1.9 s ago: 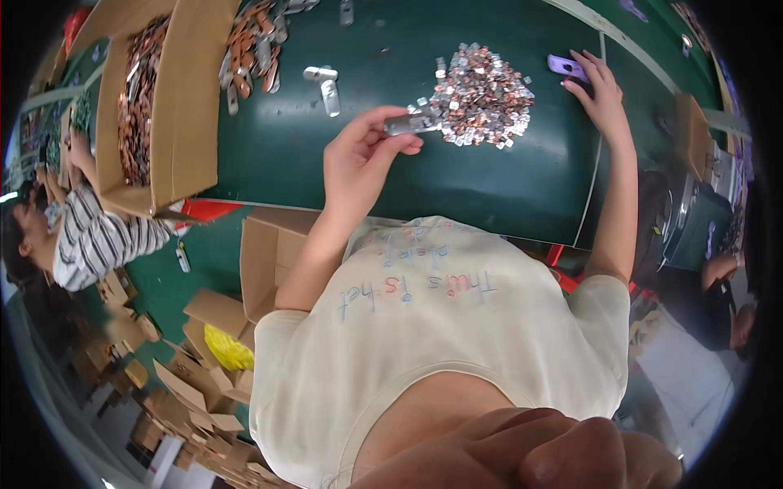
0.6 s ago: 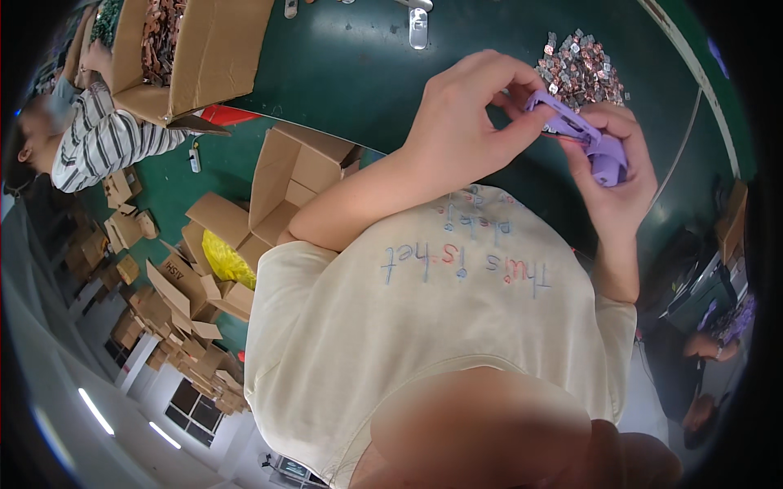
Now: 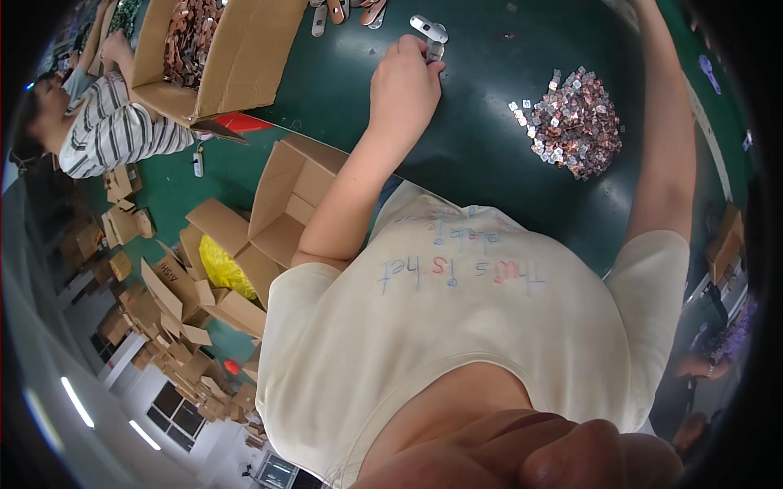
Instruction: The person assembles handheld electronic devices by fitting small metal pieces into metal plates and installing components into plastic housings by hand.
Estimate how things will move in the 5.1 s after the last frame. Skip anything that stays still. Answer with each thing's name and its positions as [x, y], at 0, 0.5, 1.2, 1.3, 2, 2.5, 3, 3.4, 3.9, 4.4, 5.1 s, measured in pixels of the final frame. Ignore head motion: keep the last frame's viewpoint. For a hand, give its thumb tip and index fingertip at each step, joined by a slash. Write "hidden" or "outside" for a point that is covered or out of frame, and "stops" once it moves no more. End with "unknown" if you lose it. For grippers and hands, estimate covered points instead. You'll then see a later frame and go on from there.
oblong silver metal plate: [434, 50] [474, 66] [531, 133] [538, 138] [544, 136] [532, 75] [508, 9] [516, 21] [515, 16] [513, 12] [515, 19]
left hand: [438, 60]/[417, 48] [474, 78]/[484, 63] [532, 145]/[538, 120] [533, 149]/[542, 125] [531, 144]/[550, 118] [528, 85]/[530, 69] [509, 19]/[505, 1] [519, 31]/[516, 13] unknown
right hand: outside [530, 103]/[534, 91] [552, 141]/[558, 122] [559, 145]/[566, 122] [572, 143]/[570, 127] [617, 56]/[604, 49] [629, 50]/[623, 50] [624, 50]/[622, 54] [628, 50]/[625, 53] [630, 53]/[626, 55] [625, 47]/[623, 49]

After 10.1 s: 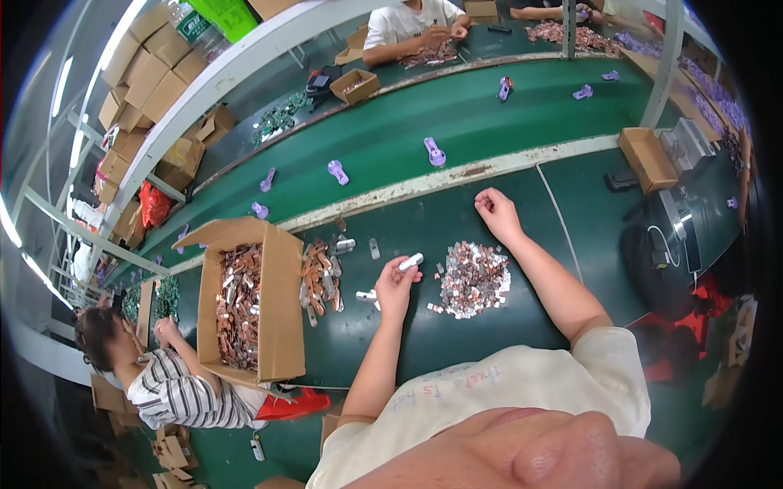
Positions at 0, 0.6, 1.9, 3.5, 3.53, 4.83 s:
purple plastic housing: [505, 88] [505, 88] [531, 232] [445, 308] [445, 307] [417, 178]
oblong silver metal plate: [410, 263] [411, 263] [409, 270] [450, 306] [450, 305] hidden
oblong silver metal plate: [366, 296] [366, 296] [366, 296] [366, 296] [366, 296] [385, 292]
left hand: [414, 267]/[407, 257] [416, 268]/[409, 259] [413, 278]/[406, 264] [436, 312]/[432, 302] [433, 310]/[428, 302] [380, 295]/[379, 285]
right hand: [479, 205]/[480, 201] [479, 198]/[481, 194] [534, 225]/[536, 196] [464, 312]/[461, 292] [463, 311]/[462, 292] [441, 262]/[435, 259]

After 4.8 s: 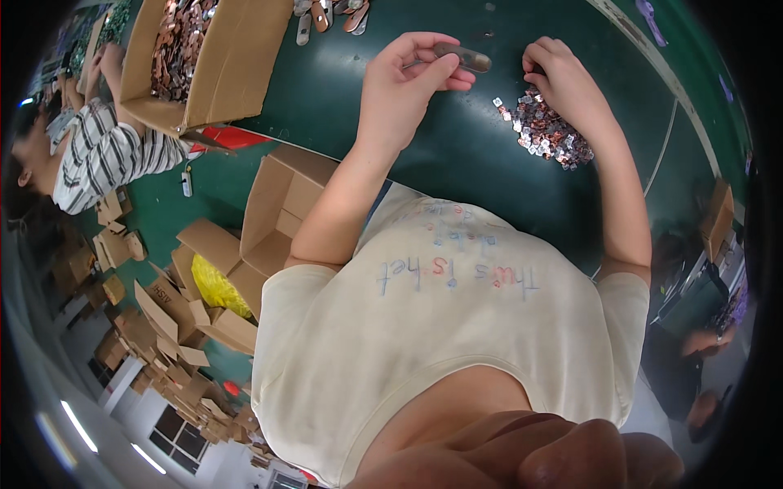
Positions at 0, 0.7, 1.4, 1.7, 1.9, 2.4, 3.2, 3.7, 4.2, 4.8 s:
oblong silver metal plate: [462, 57] [537, 113] [538, 155] [520, 120] [506, 78] [487, 60] [500, 59] [491, 67] [485, 57] [480, 54]
small square metal piece: hidden [580, 139] [551, 156] hidden hidden hidden hidden hidden hidden hidden
left hand: [454, 57]/[456, 41] [522, 124]/[526, 86] [527, 171]/[536, 134] [509, 130]/[509, 101] [499, 87]/[494, 65] [483, 69]/[478, 52] [497, 68]/[495, 51] [489, 74]/[484, 58] [480, 66]/[475, 49] [475, 62]/[471, 46]
right hand: [534, 71]/[531, 61] [587, 154]/[582, 118] [557, 186]/[560, 172] [606, 84]/[617, 63] [634, 81]/[630, 72] [717, 316]/[696, 297] outside outside [628, 47]/[621, 53] [623, 41]/[614, 48]

